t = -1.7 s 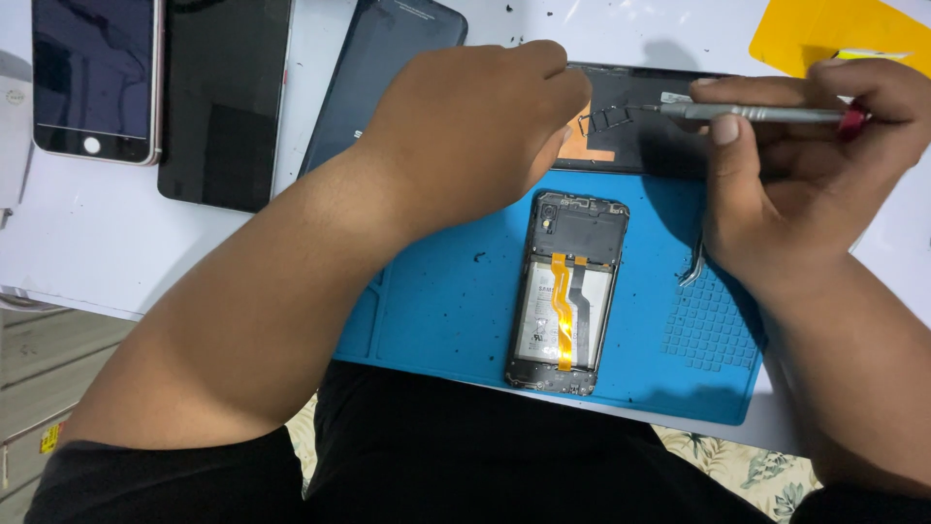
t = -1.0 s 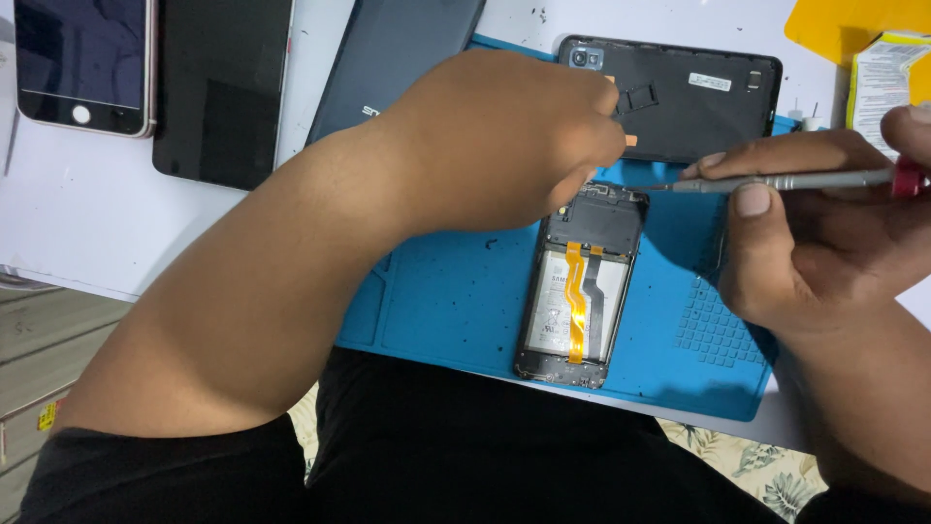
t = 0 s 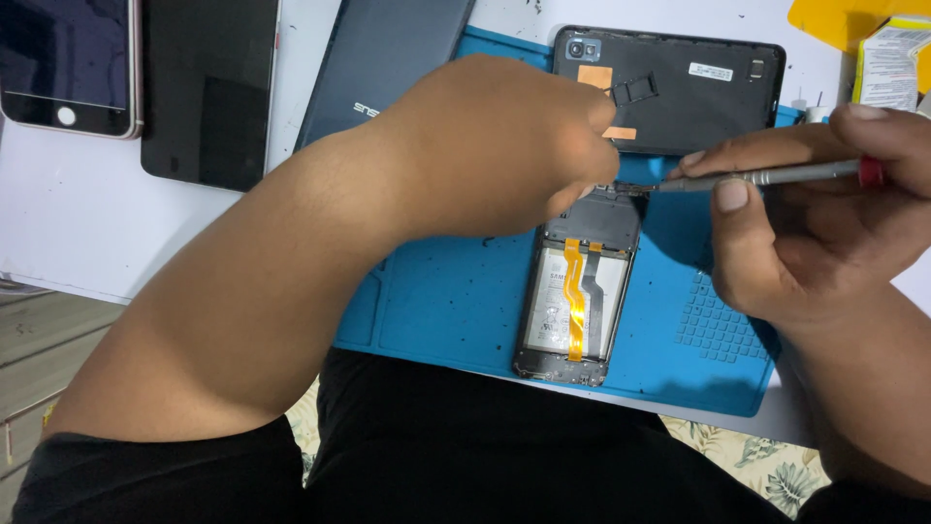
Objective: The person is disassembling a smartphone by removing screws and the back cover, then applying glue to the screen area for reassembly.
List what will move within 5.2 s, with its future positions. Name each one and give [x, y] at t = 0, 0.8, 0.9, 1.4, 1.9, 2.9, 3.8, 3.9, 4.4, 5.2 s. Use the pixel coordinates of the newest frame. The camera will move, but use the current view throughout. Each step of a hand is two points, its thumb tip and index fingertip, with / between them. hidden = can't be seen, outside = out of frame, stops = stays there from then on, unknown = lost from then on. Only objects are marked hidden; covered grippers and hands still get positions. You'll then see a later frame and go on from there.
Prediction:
silver precision screwdriver with red cap: [764, 176] [768, 174] [768, 175] [772, 171] [818, 171] [683, 235] [821, 144] [800, 137] [781, 142] [772, 148]
left hand: [562, 165]/[545, 186] [563, 173]/[550, 199] [574, 183]/[585, 198] [576, 180]/[579, 201] [545, 172]/[531, 204] [568, 182]/[556, 196] [578, 199]/[589, 191] [578, 197]/[588, 192] [576, 194]/[579, 196] [574, 187]/[579, 197]
right hand: [725, 185]/[829, 128] [732, 184]/[835, 122] [729, 181]/[831, 121] [739, 175]/[842, 113] [782, 168]/[863, 78] [661, 219]/[630, 204] [862, 124]/[790, 125] [833, 120]/[799, 86] [694, 167]/[903, 49] [683, 170]/[915, 45]

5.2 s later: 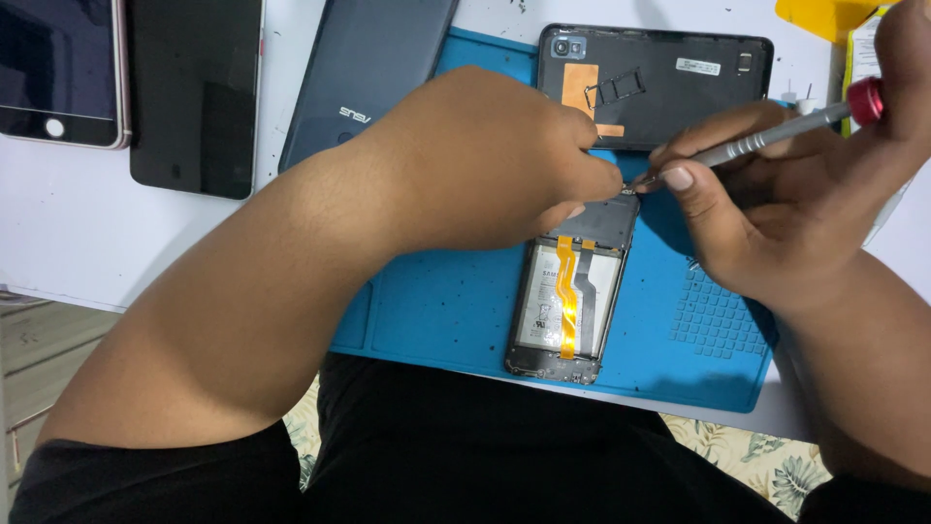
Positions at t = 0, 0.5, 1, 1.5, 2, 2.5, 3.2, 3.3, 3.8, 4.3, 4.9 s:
silver precision screwdriver with red cap: [759, 141] [754, 159] [732, 199] [730, 181] [717, 183] [701, 197] [692, 191] [697, 185] [686, 190] [710, 178] [709, 178]
right hand: [672, 166]/[897, 34] [666, 188]/[882, 82] [659, 215]/[805, 180] [647, 203]/[780, 146] [680, 209]/[779, 146] [649, 209]/[715, 181] [647, 207]/[706, 167] [658, 210]/[714, 153] [637, 206]/[682, 167] [694, 192]/[746, 131] [699, 201]/[740, 135]

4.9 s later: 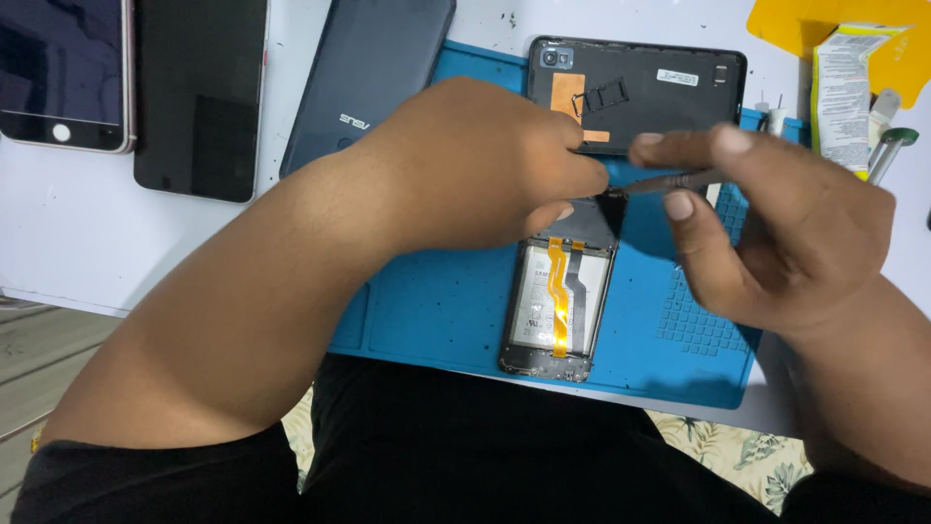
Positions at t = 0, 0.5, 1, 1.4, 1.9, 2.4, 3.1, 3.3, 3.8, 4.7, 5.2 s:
silver precision screwdriver with red cap: [688, 179] [650, 197] [726, 165] [729, 123] [718, 128] [715, 122] [693, 128] [691, 128] [695, 131] [715, 169] [697, 165]
left hand: [555, 197]/[557, 192] [553, 200]/[542, 196] [568, 181]/[564, 160] [550, 142]/[574, 110] [536, 97]/[565, 77] [546, 117]/[563, 108] [548, 119]/[562, 107] [544, 120]/[565, 107] [543, 116]/[560, 109] [550, 142]/[559, 142] [537, 140]/[525, 162]
right hand: [680, 202]/[713, 138] [626, 216]/[659, 191] [669, 190]/[821, 126] [689, 133]/[853, 53] [688, 141]/[818, 60] [682, 134]/[823, 50] [668, 135]/[765, 75] [665, 135]/[760, 75] [669, 138]/[763, 80] [675, 175]/[782, 109] [666, 176]/[762, 107]

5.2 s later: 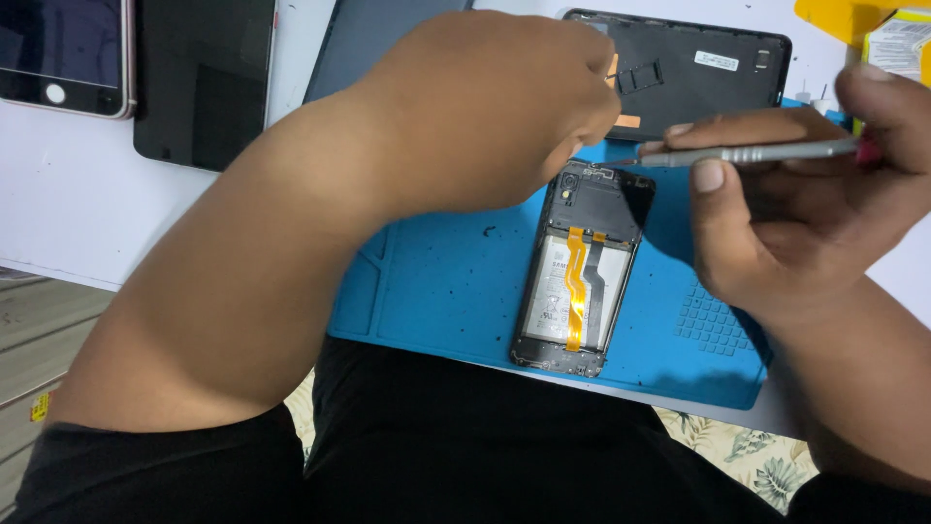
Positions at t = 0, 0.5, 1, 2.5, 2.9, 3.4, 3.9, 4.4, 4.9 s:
silver precision screwdriver with red cap: [745, 154] [705, 149] [707, 150] [705, 152] [706, 152] [688, 173] [662, 179] [668, 159] [680, 159]
left hand: [564, 121]/[550, 145] [523, 133]/[503, 172] [527, 136]/[496, 175] [533, 138]/[515, 172] [532, 133]/[519, 161] [521, 128]/[515, 157] [527, 134]/[539, 155] [532, 145]/[551, 158] [523, 144]/[522, 168]
right hand: [705, 165]/[833, 91] [671, 163]/[779, 88] [675, 167]/[776, 94] [672, 169]/[767, 102] [672, 167]/[772, 95] [660, 182]/[761, 118] [634, 187]/[725, 124] [627, 177]/[706, 104] [649, 180]/[731, 130]

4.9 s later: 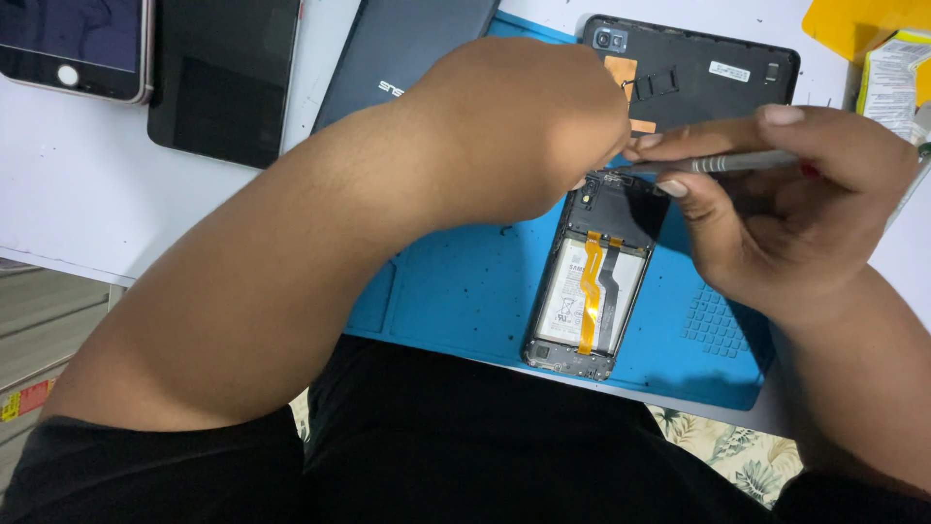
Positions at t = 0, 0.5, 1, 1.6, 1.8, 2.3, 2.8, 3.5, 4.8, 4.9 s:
silver precision screwdriver with red cap: [713, 164] [716, 169] [682, 175] [680, 163] [681, 164] [658, 182] [642, 172] [660, 174] [672, 174] [687, 171]
left hand: [540, 147]/[539, 171] [532, 134]/[556, 153] [546, 142]/[562, 159] [540, 144]/[558, 167] [540, 146]/[554, 163] [535, 144]/[560, 167] [535, 144]/[553, 166] [541, 140]/[562, 161] [568, 164]/[554, 161] [568, 159]/[532, 167]
right hand: [677, 185]/[769, 138] [679, 180]/[785, 116] [638, 194]/[712, 134] [660, 181]/[722, 91] [633, 183]/[705, 114] [652, 189]/[676, 141] [622, 188]/[660, 156] [635, 185]/[671, 130] [634, 185]/[678, 143] [642, 185]/[704, 112]

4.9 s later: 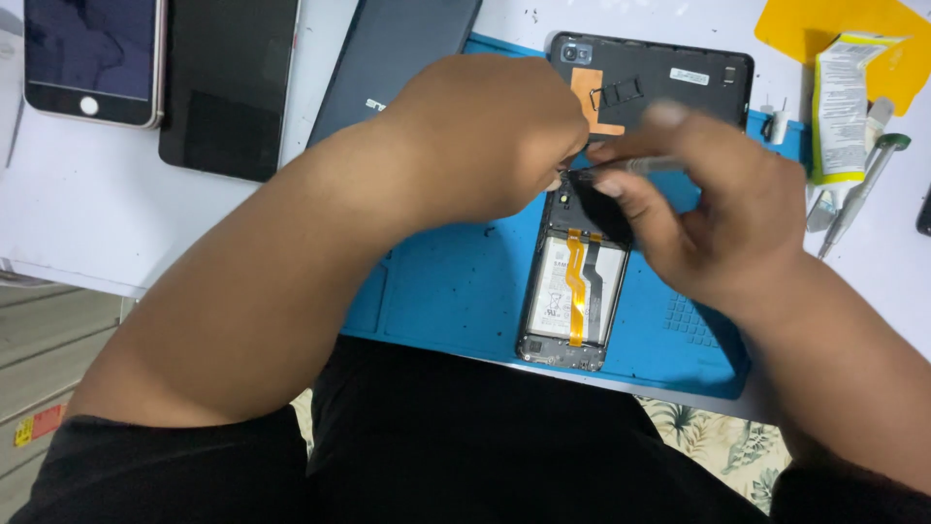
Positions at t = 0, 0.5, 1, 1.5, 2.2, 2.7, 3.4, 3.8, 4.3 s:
silver precision screwdriver with red cap: [640, 166] [794, 124] [792, 187] stops
opened smartphone with exposed battery: [577, 271] [577, 271] [577, 271] [577, 271] [577, 271] [576, 268] [563, 261] [581, 269] [631, 153]
dark Samsung phone back cover: [649, 90] [649, 90] [649, 90] [649, 100] [773, 42] [792, 29] [780, 29] outside outside
small black SIM card tray: [615, 93] [615, 93] [625, 112] [600, 35] [592, 60] [586, 81] [586, 81] [586, 81] hidden
left hand: [544, 165]/[511, 173] [614, 113]/[587, 102] [615, 102]/[596, 111] [563, 42]/[568, 31] [556, 227]/[611, 154] [511, 318]/[635, 255] [503, 303]/[618, 199] [562, 263]/[670, 196] [694, 97]/outside
right hand: [607, 182]/[650, 113] [790, 157]/[865, 28] [769, 142]/[829, 45] [689, 166]/[685, 141] [804, 113]/[818, 83] [829, 87]/[852, 64] [834, 90]/[872, 81] outside outside

